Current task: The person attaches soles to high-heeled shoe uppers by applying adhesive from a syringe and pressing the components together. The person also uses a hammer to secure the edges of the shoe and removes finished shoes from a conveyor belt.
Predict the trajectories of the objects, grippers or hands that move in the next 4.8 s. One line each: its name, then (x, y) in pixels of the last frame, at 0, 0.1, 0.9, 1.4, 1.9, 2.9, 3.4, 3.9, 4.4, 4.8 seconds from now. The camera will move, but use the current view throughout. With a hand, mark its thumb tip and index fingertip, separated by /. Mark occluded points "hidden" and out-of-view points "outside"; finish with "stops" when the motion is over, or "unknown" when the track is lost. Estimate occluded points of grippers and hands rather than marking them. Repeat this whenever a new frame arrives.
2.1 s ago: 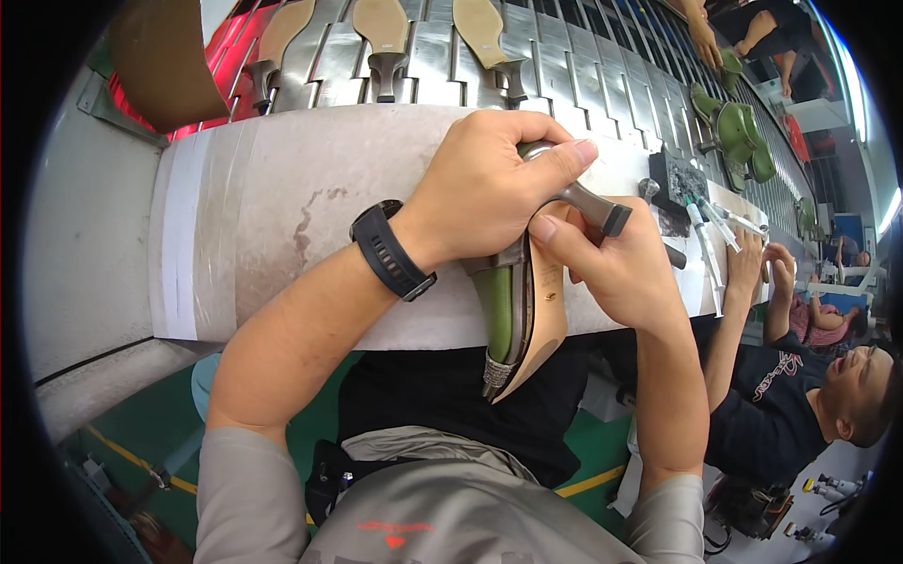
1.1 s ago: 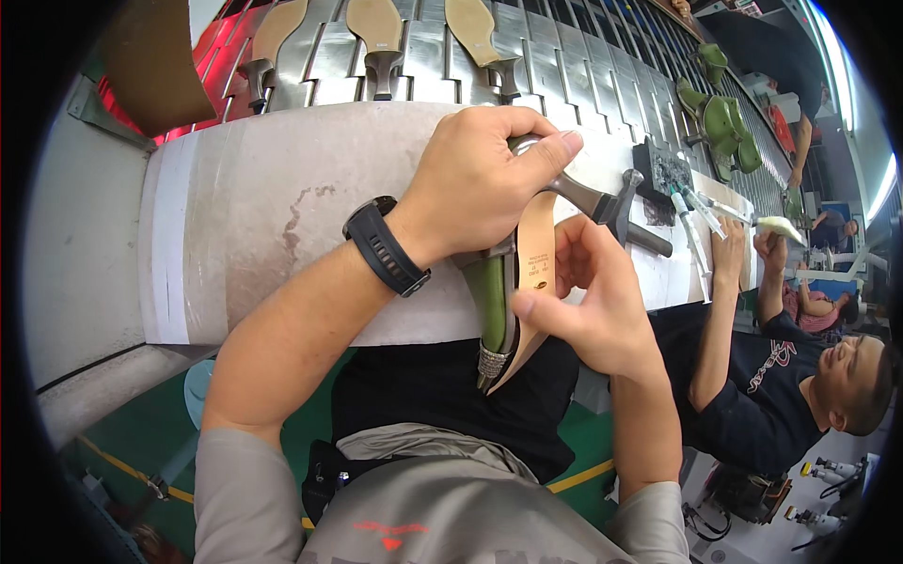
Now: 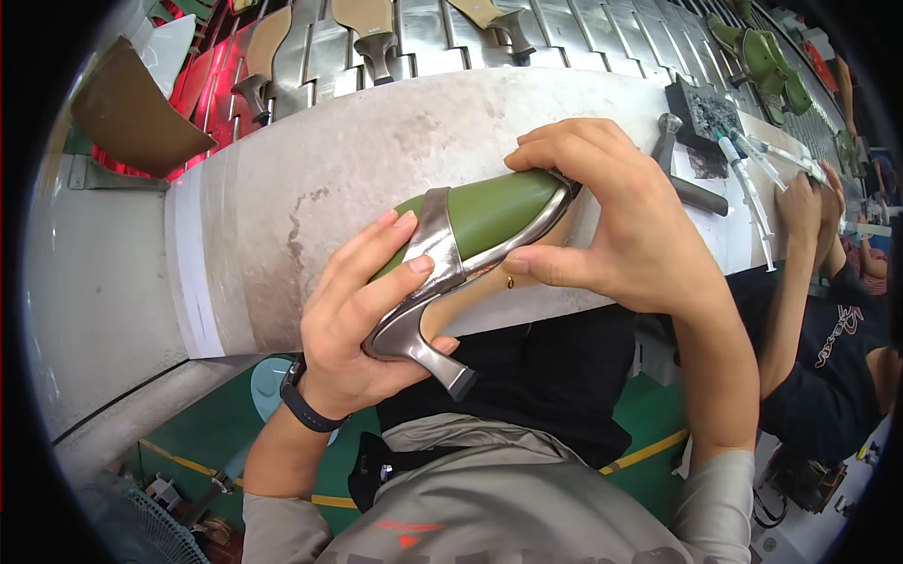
green-lasted silver high-heeled shoe with sole: (459, 254) (458, 252) (465, 251) (539, 236) (530, 216) (517, 223) (510, 228) (507, 220) (462, 256) (458, 262)
cobbler's hammer: (680, 180) (680, 180) (680, 180) (653, 230) (636, 305) (685, 255) (694, 215) (609, 375) (543, 410) (477, 436)
left hand: (459, 334)/(434, 255) (457, 334)/(435, 260) (454, 366)/(437, 265) (526, 287)/(583, 153) (512, 293)/(580, 167) (500, 311)/(565, 176) (494, 315)/(558, 178) (498, 311)/(562, 166) (469, 279)/(487, 186) (464, 279)/(469, 205)
right hand: (531, 250)/(527, 161) (526, 253)/(523, 165) (550, 204)/(570, 125) (657, 227)/(652, 187) (621, 302)/(609, 252) (620, 267)/(630, 202) (633, 207)/(635, 163) (546, 351)/(571, 293) (490, 378)/(510, 336) (425, 407)/(426, 366)

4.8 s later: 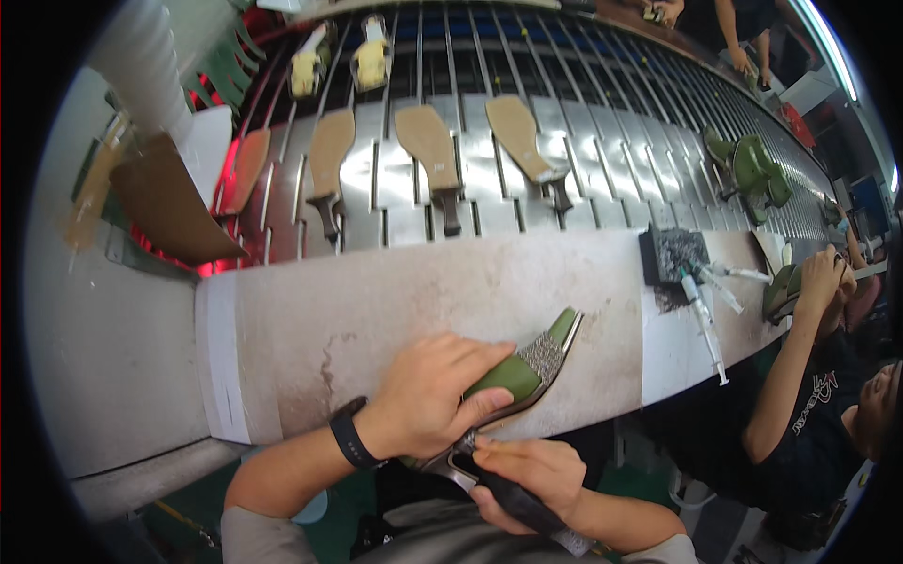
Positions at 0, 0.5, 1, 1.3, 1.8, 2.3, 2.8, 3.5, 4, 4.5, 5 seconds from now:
green-lasted silver high-heeled shoe with sole: (501, 384) (517, 371) (513, 344) (521, 412) (443, 416) (433, 426) (416, 407) (405, 397) stops
cobbler's hammer: (515, 493) (662, 432) (645, 333) (680, 406) outside outside (564, 529) (510, 507) outside (497, 527) (465, 389)
left hand: (505, 394)/(508, 346) (545, 401)/(530, 318) (532, 380)/(517, 288) (560, 435)/(601, 307) (597, 445)/(648, 363) (570, 484)/(623, 434) (488, 493)/(466, 471) (444, 472)/(437, 459) (447, 477)/(440, 459) (447, 479)/(445, 461) (454, 490)/(444, 475)
right hand: (475, 479)/(482, 450) (609, 417)/(617, 383) (616, 301)/(607, 293) (646, 375)/(638, 343) outside/(690, 526) outside/(704, 492) (543, 511)/(543, 482) (499, 513)/(505, 472) (475, 555)/(472, 536) (483, 537)/(491, 499) (479, 429)/(472, 398)

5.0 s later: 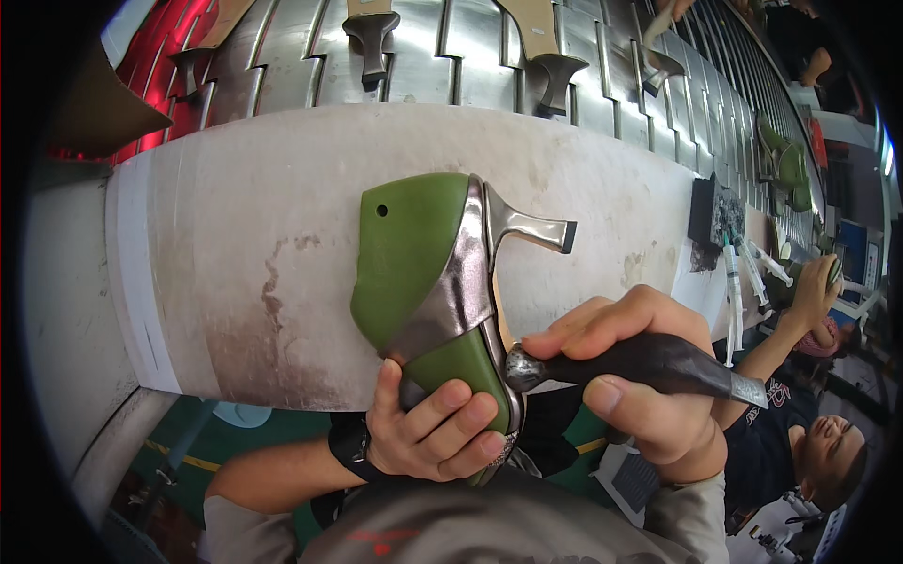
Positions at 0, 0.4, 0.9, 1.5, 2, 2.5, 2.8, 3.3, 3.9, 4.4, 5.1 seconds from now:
green-lasted silver high-heeled shoe with sole: (440, 310) (451, 313) (438, 318) (432, 326) (586, 548) (656, 483) (646, 496) (610, 500) (623, 520) (606, 532) (550, 552)
cobbler's hammer: (642, 367) (629, 282) (635, 281) (666, 507) (708, 487) outside outside (570, 335) stops
left hand: (489, 430)/(505, 427) (495, 446)/(510, 435) (484, 431)/(498, 425) (467, 402)/(481, 399) (613, 508)/(733, 533) (640, 461)/(748, 453) (623, 470)/(741, 464) (606, 492)/(721, 486) (597, 496)/(706, 479) (589, 503)/(695, 495) (556, 522)/(664, 520)
right hand: (591, 390)/(579, 348) (583, 304)/(566, 262) (568, 316)/(554, 294) (597, 503)/(622, 448) (688, 483)/(699, 421) outside/(742, 527) outside/(733, 538) (671, 442)/(674, 422) (657, 530)/(667, 512) (647, 541)/(650, 526) (585, 562)/(592, 541)

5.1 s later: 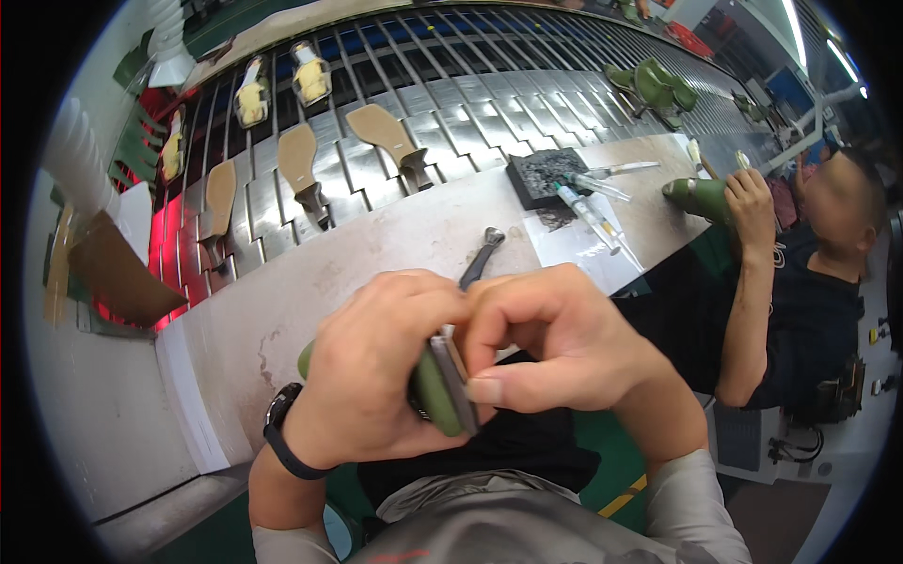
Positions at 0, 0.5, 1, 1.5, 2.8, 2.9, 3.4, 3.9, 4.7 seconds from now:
green-lasted silver high-heeled shoe with sole: (440, 384) (355, 339) (447, 360) (447, 374) (416, 376) (420, 376) (377, 369) (369, 363) (385, 357)
glue syringe with green needle: (576, 203) (576, 203) (555, 438) (487, 456) (487, 477) (494, 483) (583, 382) (549, 206) (508, 233)
left hand: (482, 398)/(475, 311) (434, 354)/(343, 256) (474, 358)/(423, 280) (474, 372)/(405, 293) (449, 382)/(364, 294) (448, 382)/(361, 293) (418, 380)/(330, 297) (401, 374)/(310, 287) (382, 357)/(306, 279)
right hand: (475, 388)/(477, 374) (575, 222)/(572, 202) (590, 563)/(577, 503) outside/(538, 524) outside/(548, 543) outside/(551, 547) (679, 454)/(616, 421) (560, 197)/(559, 195) (365, 400)/(336, 350)

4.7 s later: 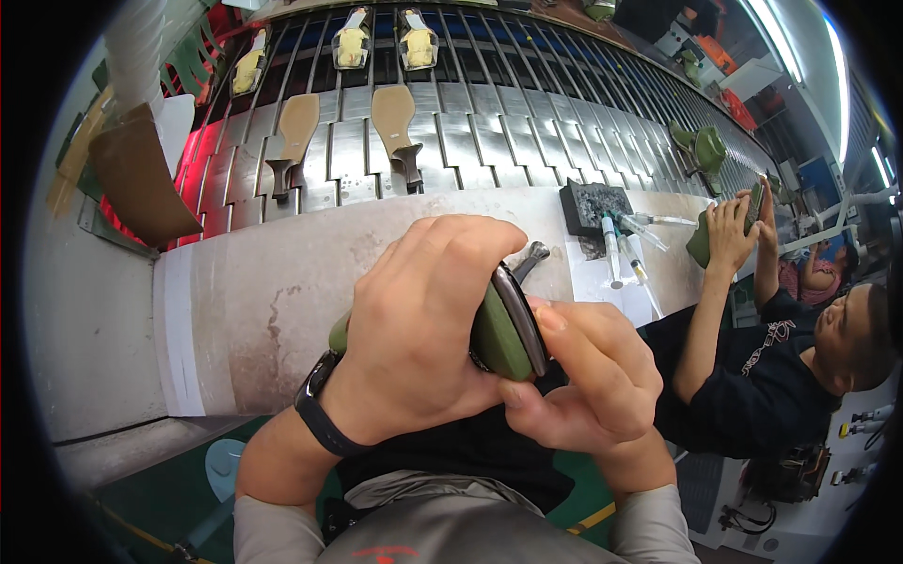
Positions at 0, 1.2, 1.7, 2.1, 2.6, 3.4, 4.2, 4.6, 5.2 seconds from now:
green-lasted silver high-heeled shoe with sole: (501, 327) (494, 368) (415, 306) (187, 321) (130, 330) stops
tan sole with heel: (395, 130) (395, 130) (395, 130) (395, 130) (401, 119) (436, 167) (471, 254) (465, 251) (482, 285)
shoe upper on green last with glued bottom: (418, 42) (418, 42) (418, 42) (418, 42) (418, 42) (363, 30) (277, 310) (218, 323) (239, 274)
left hand: (522, 323)/(518, 229) (508, 353)/(501, 263) (361, 377)/(324, 307) (164, 371)/(139, 351) (197, 348)/(152, 296) (374, 52)/(336, 27) (244, 379)/(216, 321) (180, 321)/(148, 261) (152, 217)/(161, 170)
right hand: (508, 361)/(540, 301) (475, 402)/(505, 333) (449, 317)/(450, 270) (426, 348)/(425, 302) (408, 155)/(411, 126) (423, 230)/(416, 209) (433, 323)/(468, 278) (444, 278)/(455, 306) (493, 94)/(482, 132)

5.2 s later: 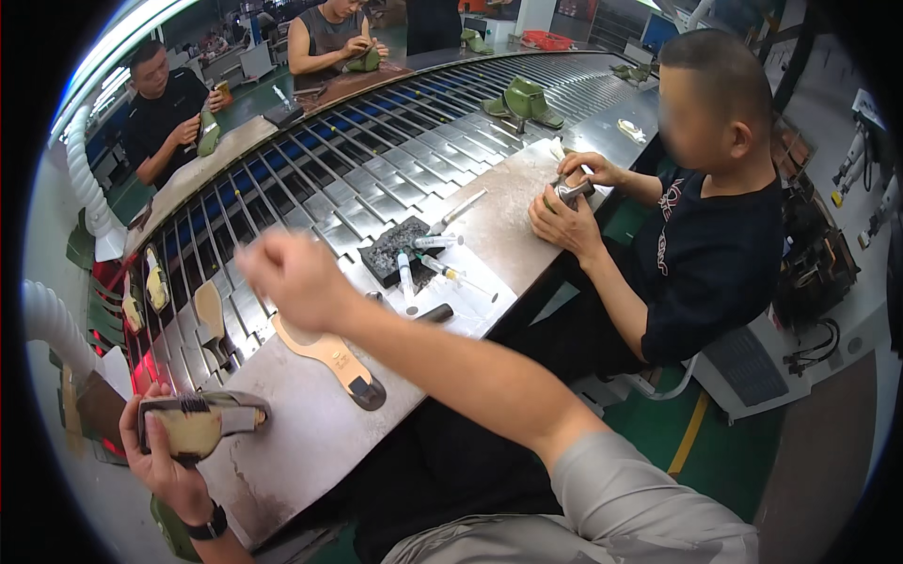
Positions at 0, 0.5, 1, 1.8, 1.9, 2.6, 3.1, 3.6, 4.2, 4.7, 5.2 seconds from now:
tan sole with heel: (325, 355) (318, 346) (350, 378) (344, 402) (333, 392) (284, 473) (255, 489) (261, 493) (258, 491) (258, 427) (267, 405)
shoe upper on green last with glued bottom: (200, 423) (231, 440) (229, 430) (236, 420) (230, 422) (179, 454) (191, 465) (195, 472) (198, 474) (213, 459) (210, 447)
left hand: (146, 416)/(137, 390) (161, 403)/(159, 377) (162, 394)/(163, 372) (167, 382)/(182, 338) (167, 379)/(184, 336) (165, 499)/(196, 407) (225, 525)/(211, 429) (209, 503)/(211, 435) (211, 500)/(216, 435) (142, 404)/(194, 352) (175, 416)/(187, 344)
right hand: (244, 251)/(266, 268) (313, 378)/(331, 389) (403, 424)/(408, 417) (344, 433)/(335, 419) (331, 413)/(324, 407) (275, 476)/(294, 496) (271, 500)/(313, 514) (282, 499)/(318, 518) (272, 498)/(280, 503) (244, 414)/(257, 443) (247, 394)/(264, 415)

